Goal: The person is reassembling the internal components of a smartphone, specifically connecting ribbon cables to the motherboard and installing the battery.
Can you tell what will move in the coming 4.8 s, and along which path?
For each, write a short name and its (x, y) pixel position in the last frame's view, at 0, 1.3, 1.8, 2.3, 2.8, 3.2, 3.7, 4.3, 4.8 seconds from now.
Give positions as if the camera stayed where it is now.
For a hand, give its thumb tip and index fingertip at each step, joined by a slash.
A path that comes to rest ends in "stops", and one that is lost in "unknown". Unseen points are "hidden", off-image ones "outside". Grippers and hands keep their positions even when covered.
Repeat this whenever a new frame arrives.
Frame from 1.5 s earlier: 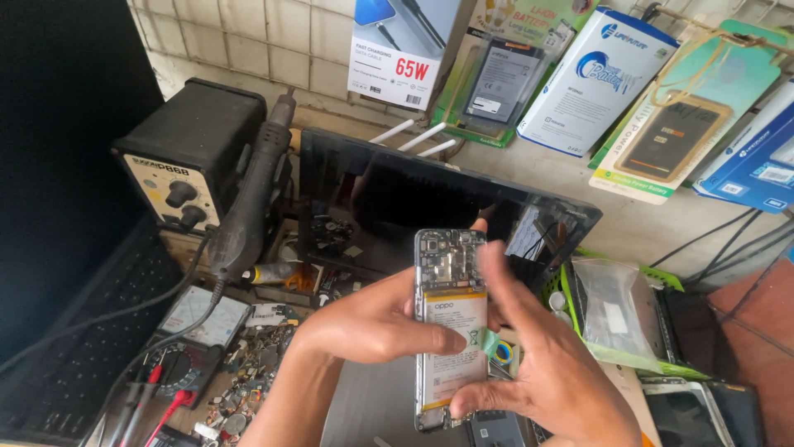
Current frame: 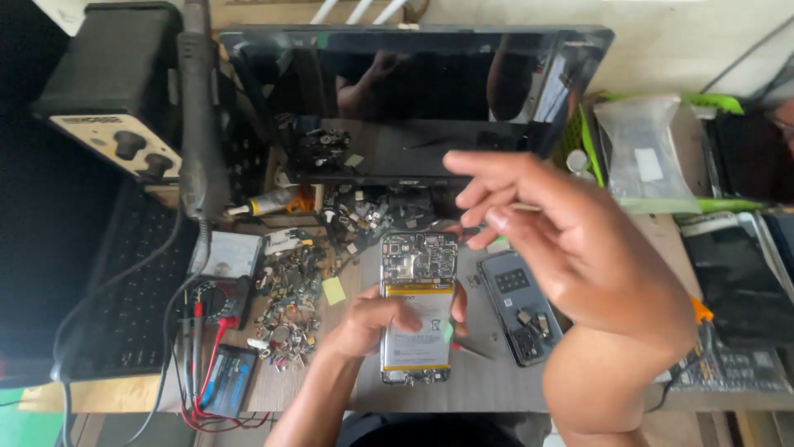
opened smartphone body with battery: (417, 310) (420, 347) (426, 351) (426, 350) (430, 353) (422, 350) (423, 349) (421, 357) (419, 356)
smartphone motherboard: (418, 258) (429, 307) (439, 310) (440, 317) (442, 319) (427, 306) (426, 308) (435, 322) (433, 319)
left hand: (413, 323)/(456, 308) (421, 371)/(455, 346) (429, 369)/(461, 346) (426, 370)/(459, 336) (432, 370)/(460, 344) (424, 365)/(464, 350) (425, 364)/(465, 336) (433, 362)/(460, 356) (436, 353)/(457, 351)
right hand: (499, 213)/(456, 165) (463, 288)/(423, 269) (465, 297)/(420, 260) (467, 301)/(423, 274) (473, 303)/(429, 270) (485, 301)/(471, 252) (504, 301)/(499, 243) (487, 322)/(430, 278) (461, 315)/(427, 260)

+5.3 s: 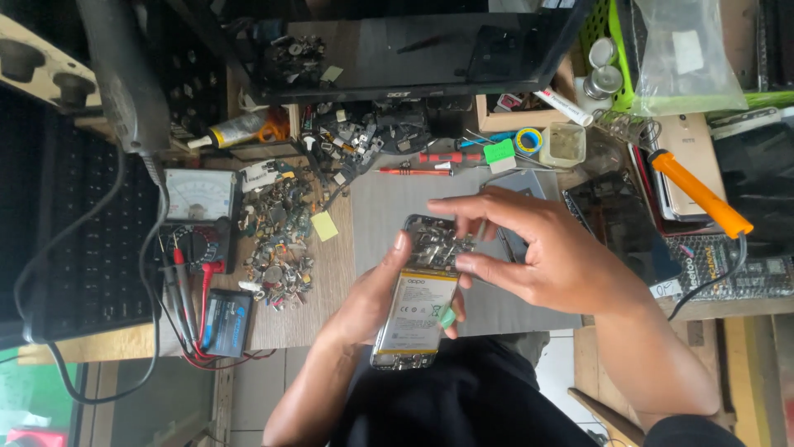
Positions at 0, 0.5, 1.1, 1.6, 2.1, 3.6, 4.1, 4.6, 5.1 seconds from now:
opened smartphone body with battery: (419, 294) (428, 309) (437, 313) (436, 311) (437, 322) (430, 323) (441, 309) (438, 302) (437, 302)
smartphone motherboard: (437, 245) (459, 262) (470, 258) (478, 260) (491, 277) (457, 262) (464, 260) (456, 257) (454, 258)
left hand: (401, 235)/(464, 285) (407, 233)/(480, 272) (413, 235)/(499, 263) (427, 242)/(470, 271) (428, 252)/(448, 287) (420, 284)/(443, 247) (456, 305)/(441, 246) (459, 300)/(432, 245) (456, 300)/(431, 245)
right hand: (457, 265)/(431, 207) (468, 283)/(441, 223) (474, 284)/(466, 249) (488, 285)/(483, 249) (493, 295)/(495, 274) (493, 298)/(507, 242) (483, 297)/(505, 246) (475, 284)/(515, 200) (473, 286)/(498, 213)

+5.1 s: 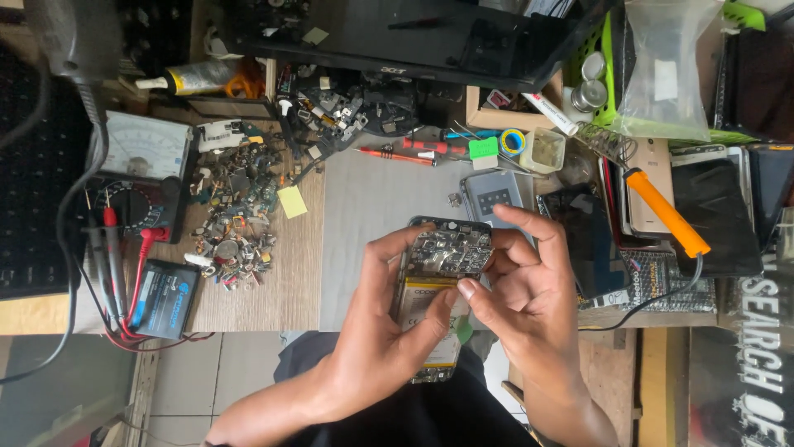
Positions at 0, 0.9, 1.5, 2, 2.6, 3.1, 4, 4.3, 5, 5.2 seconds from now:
opened smartphone body with battery: (429, 298) (443, 306) (441, 302) (439, 305) (429, 311) (432, 315) (438, 318) (435, 320) (441, 328) (437, 329)
smartphone motherboard: (450, 252) (456, 262) (454, 256) (441, 251) (431, 271) (433, 273) (442, 278) (439, 277) (449, 270) (445, 270)
left hand: (450, 297)/(428, 236) (461, 311)/(430, 250) (458, 298)/(432, 240) (443, 284)/(418, 239) (442, 300)/(400, 257) (448, 301)/(402, 260) (456, 306)/(416, 263) (453, 306)/(417, 263) (443, 316)/(425, 247) (439, 314)/(425, 240)
right hand: (465, 284)/(498, 210) (466, 285)/(489, 221) (465, 282)/(483, 218) (461, 286)/(489, 217) (459, 315)/(491, 251) (481, 293)/(485, 261) (470, 304)/(487, 275) (460, 310)/(484, 274) (463, 293)/(491, 263) (461, 293)/(487, 262)

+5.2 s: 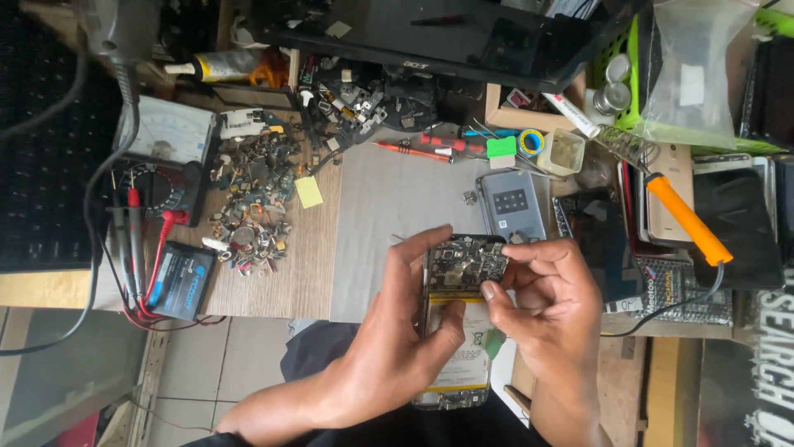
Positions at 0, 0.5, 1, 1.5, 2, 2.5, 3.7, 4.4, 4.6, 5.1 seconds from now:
opened smartphone body with battery: (458, 323) (449, 321) (455, 332) (457, 341) (471, 326) (462, 332) (451, 332) (418, 351) stops
smartphone motherboard: (466, 264) (462, 271) (462, 279) (460, 280) (474, 274) (466, 274) (459, 276) (465, 295) stops
left hand: (460, 308)/(449, 234) (469, 304)/(447, 242) (477, 310)/(451, 246) (472, 310)/(446, 246) (477, 322)/(464, 242) (465, 324)/(454, 241) (460, 322)/(451, 238) (441, 315)/(467, 255) (446, 312)/(470, 256) (454, 317)/(457, 257)
right hand: (480, 289)/(509, 260) (482, 307)/(506, 269) (505, 295)/(506, 276) (502, 304)/(495, 282) (496, 300)/(511, 263) (485, 303)/(501, 268) (493, 297)/(498, 270) (508, 310)/(496, 295) stops

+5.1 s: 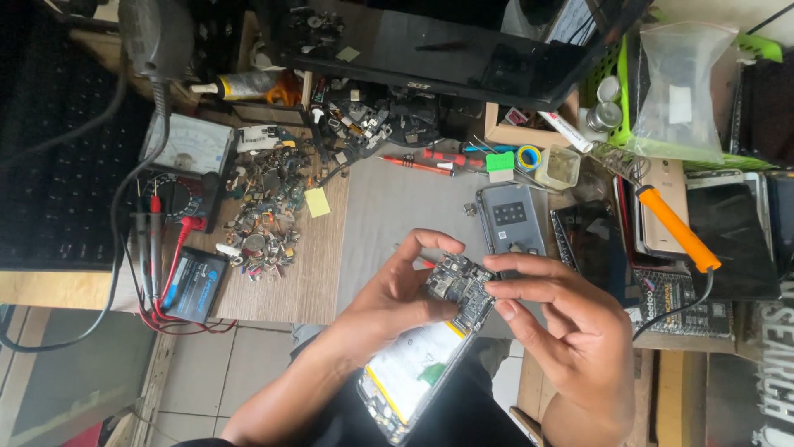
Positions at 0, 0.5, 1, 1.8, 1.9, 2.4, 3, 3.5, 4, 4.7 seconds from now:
opened smartphone body with battery: (424, 345) (436, 331) (449, 332) (424, 308) (420, 308) (415, 298) (415, 298) (412, 301) (364, 269) (368, 265)
smartphone motherboard: (462, 288) (444, 277) (451, 274) (453, 267) (448, 268) (446, 272) (446, 304) (446, 304) (394, 268) (397, 264)
metal tweezers with red grip: (427, 262) (427, 262) (427, 262) hidden hidden hidden hidden hidden (441, 267) (523, 266)
left hand: (455, 312)/(458, 256) (451, 305)/(433, 247) (410, 261)/(463, 239) (433, 273)/(453, 230) (429, 275)/(453, 234) (427, 315)/(436, 224) (445, 344)/(433, 270) (445, 356)/(435, 265) (400, 310)/(364, 218) (402, 309)/(376, 214)
right hand: (504, 303)/(491, 291) (494, 305)/(482, 276) (493, 295)/(487, 261) (484, 255)/(457, 251) (463, 261)/(455, 251) (460, 283)/(449, 239) (473, 342)/(464, 249) (472, 345)/(468, 249) (464, 280)/(470, 258) (545, 283)/(525, 257)

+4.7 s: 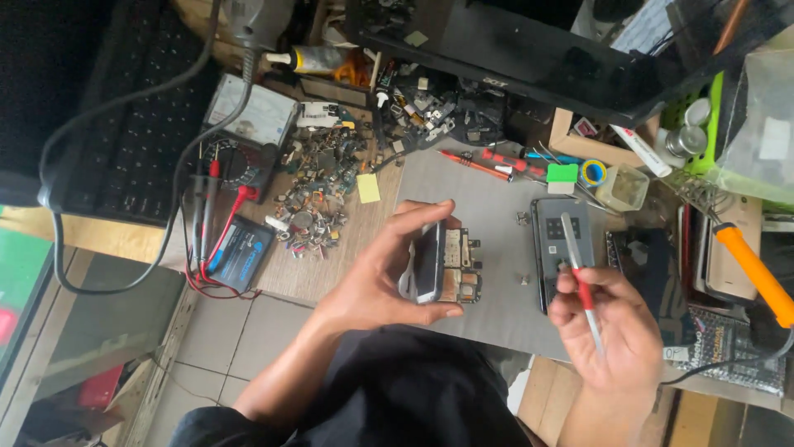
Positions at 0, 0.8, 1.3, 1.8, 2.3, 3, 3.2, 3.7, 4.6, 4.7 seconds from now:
opened smartphone body with battery: (429, 262) (441, 263) (443, 269) (445, 269) (447, 271) (449, 272) stops
smartphone motherboard: (460, 266) (473, 268) (476, 272) (479, 274) (479, 273) (482, 274) stops
metal tweezers with red grip: (582, 286) (633, 329) (536, 328) (533, 325) (536, 322) (544, 326) stops
left hand: (456, 312)/(447, 210) (468, 315)/(464, 212) (467, 323)/(468, 218) (469, 324)/(470, 218) (470, 323)/(472, 218) (473, 323)/(478, 221) (474, 325)/(480, 221) stops
right hand: (600, 306)/(584, 276) (597, 330)/(611, 317) (510, 326)/(529, 315) (503, 322)/(519, 313) (505, 321)/(518, 308) (506, 322)/(520, 314) (504, 322)/(518, 315) stops

